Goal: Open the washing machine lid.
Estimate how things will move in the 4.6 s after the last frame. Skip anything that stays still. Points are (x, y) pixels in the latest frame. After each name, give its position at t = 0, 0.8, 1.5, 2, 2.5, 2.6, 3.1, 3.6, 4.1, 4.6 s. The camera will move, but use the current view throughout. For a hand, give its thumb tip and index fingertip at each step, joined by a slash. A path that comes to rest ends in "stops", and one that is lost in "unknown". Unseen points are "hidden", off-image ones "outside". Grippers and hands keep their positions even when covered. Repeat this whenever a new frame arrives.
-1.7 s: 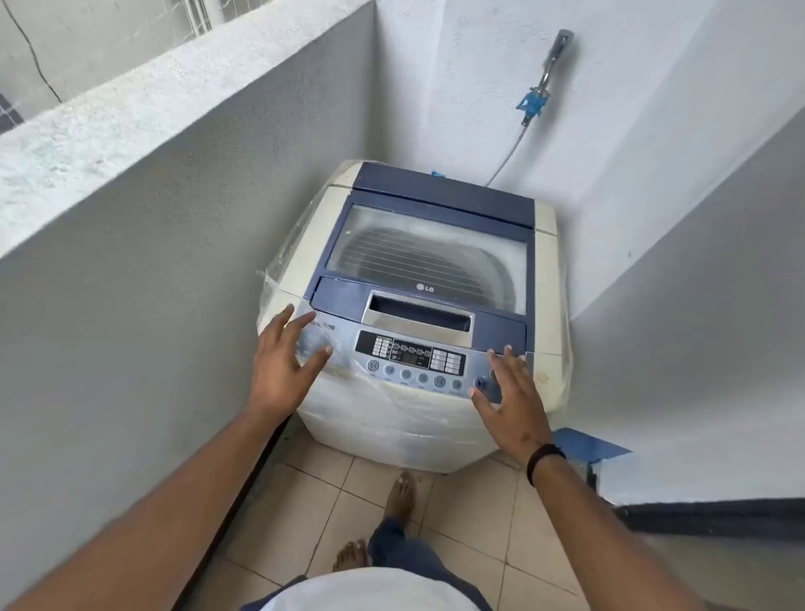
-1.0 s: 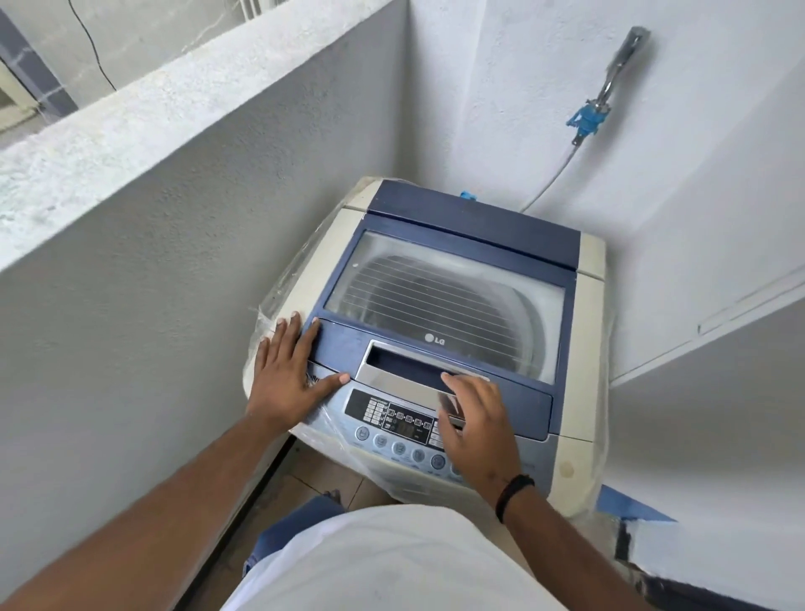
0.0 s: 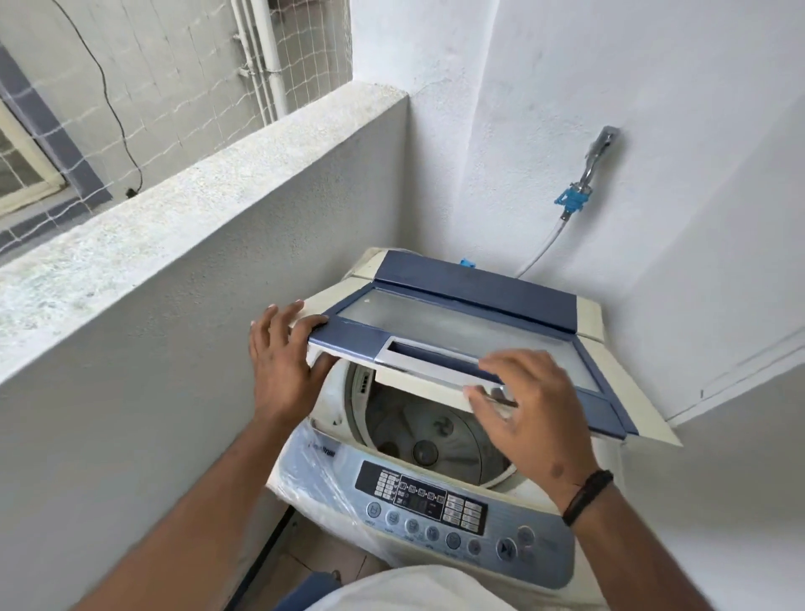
washing machine lid: (463, 338) (480, 273) (487, 240) stops
left hand: (331, 347)/(318, 320) (368, 227)/(334, 191) (415, 161)/(383, 122) (421, 163)/(395, 128) (417, 165)/(392, 128) (416, 170)/(391, 129) (419, 211)/(398, 164) (410, 254)/(378, 226) (387, 345)/(382, 324) (393, 408)/(400, 385)
right hand: (469, 388)/(480, 373) (580, 302)/(643, 243) (564, 209)/(626, 157) (550, 207)/(614, 148) (565, 212)/(621, 158) (569, 222)/(622, 169) (555, 283)/(605, 232) (560, 303)/(616, 259) (559, 403)/(563, 393) (567, 573)/(574, 562)

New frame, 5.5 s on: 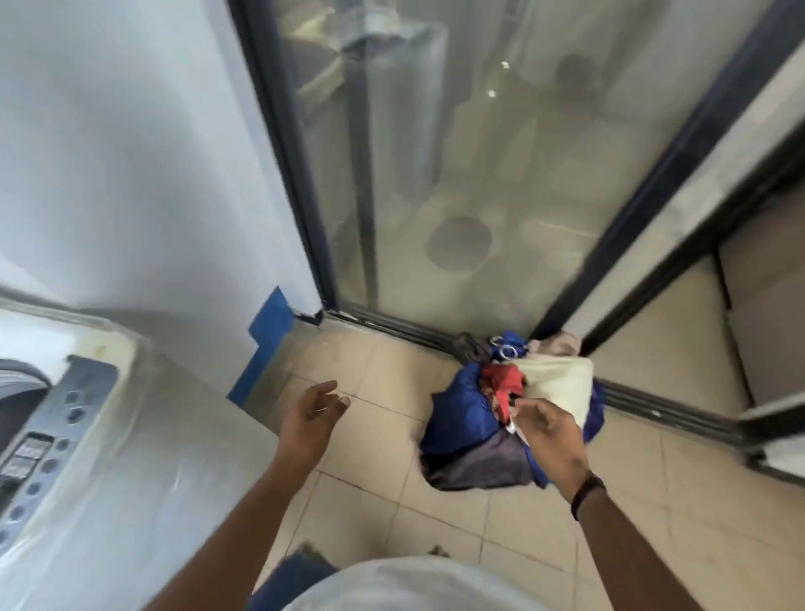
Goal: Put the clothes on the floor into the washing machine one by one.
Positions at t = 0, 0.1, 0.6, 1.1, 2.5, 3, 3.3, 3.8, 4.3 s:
beige cloth: (556, 384) (556, 384) (556, 384) (556, 384) (539, 354) (511, 366) (488, 382) (490, 389) (517, 386)
left hand: (347, 401)/(340, 387) (382, 409)/(375, 396) (495, 386)/(488, 376) (530, 403)/(528, 392) unknown
right hand: (512, 421)/(511, 413) (546, 449)/(542, 441) (571, 428)/(572, 423) (552, 415)/(576, 416) (518, 373)/(528, 379) (522, 339)/(525, 345) (502, 384)/(498, 379) (501, 415)/(500, 420) (514, 400)/(516, 399)

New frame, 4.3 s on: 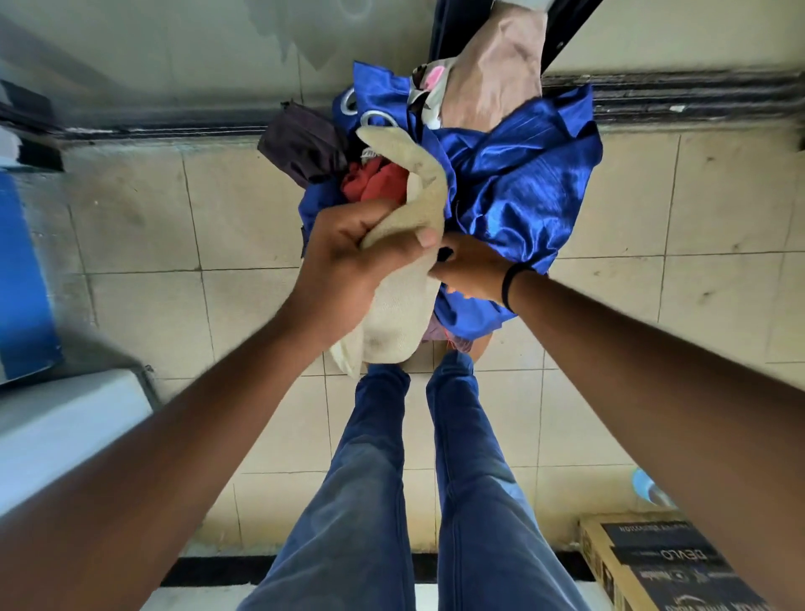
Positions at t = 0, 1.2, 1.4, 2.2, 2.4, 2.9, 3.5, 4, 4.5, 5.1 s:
beige cloth: (400, 271) (418, 257) (387, 246) (150, 191) hidden hidden hidden hidden hidden outside
left hand: (429, 232)/(401, 260) (289, 234)/(295, 264) (147, 193)/(154, 245) outside unknown
right hand: (415, 268)/(425, 247) (501, 204)/(509, 212) (579, 167)/(655, 73) unknown

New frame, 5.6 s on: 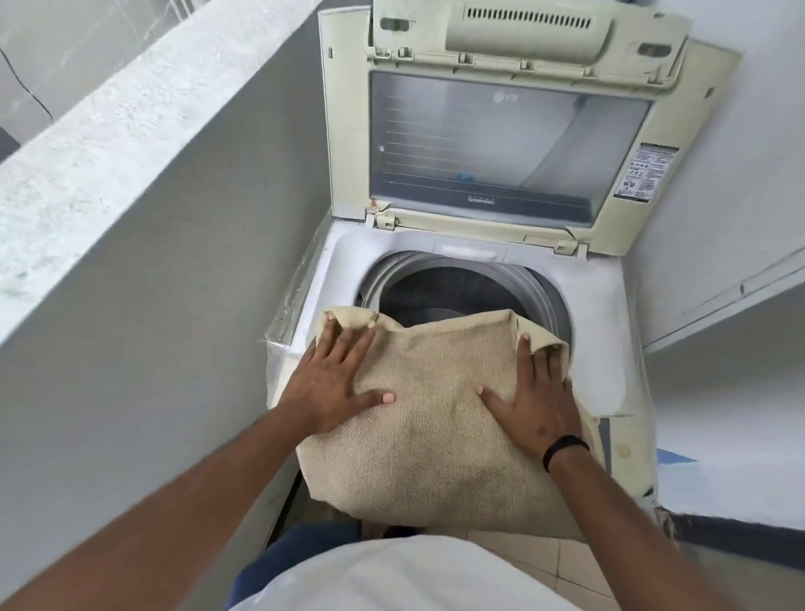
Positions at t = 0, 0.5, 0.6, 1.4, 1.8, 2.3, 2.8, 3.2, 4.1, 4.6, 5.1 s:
beige cloth: (434, 422) (436, 389) (437, 391) (436, 397) (440, 368) (452, 351) (452, 351) (452, 351) hidden hidden hidden
left hand: (393, 391)/(370, 318) (399, 348)/(393, 300) (404, 347)/(397, 301) (415, 369)/(409, 336) (434, 359)/(426, 328) (439, 358)/(438, 328) (434, 363)/(431, 346) (450, 420)/(454, 390) outside outside outside
right hand: (481, 382)/(531, 332) (487, 367)/(517, 311) (494, 370)/(504, 311) (485, 373)/(490, 369) (469, 360)/(474, 345) (433, 381)/(452, 351) (441, 374)/(450, 363) (524, 521)/(557, 495) outside outside outside

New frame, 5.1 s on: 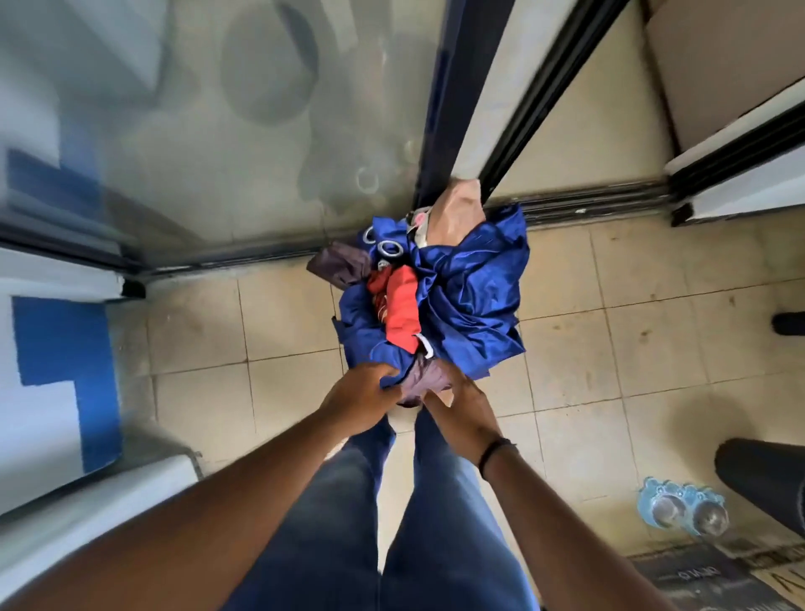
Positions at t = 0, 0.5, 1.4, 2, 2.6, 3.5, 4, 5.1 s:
red cushion cover with leaf pattern: (398, 304) (389, 301) (412, 308) (425, 346) (440, 296) (426, 266) (424, 271) (400, 389)
left hand: (399, 393)/(394, 374) (375, 302)/(379, 322) (404, 304)/(399, 310) (381, 317)/(383, 312) (378, 251)/(371, 254) (379, 276)/(368, 296) (368, 299)/(349, 296) (287, 394)/(256, 378)
right hand: (428, 395)/(431, 367) (390, 313)/(389, 305) (396, 266)/(401, 261) (393, 300)/(398, 308) (460, 246)/(470, 224) (437, 303)/(461, 269) (502, 299)/(522, 301) (518, 343)/(524, 295)

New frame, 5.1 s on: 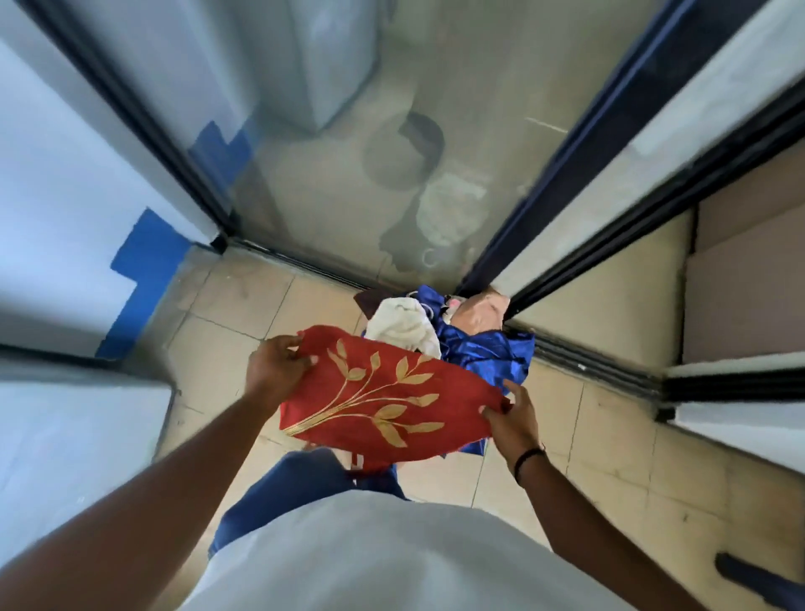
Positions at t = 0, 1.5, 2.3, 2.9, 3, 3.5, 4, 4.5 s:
red cushion cover with leaf pattern: (384, 401) outside outside outside outside outside outside outside
left hand: (316, 356)/(301, 337) outside unknown
right hand: (479, 410)/(499, 382) outside outside outside outside outside outside outside

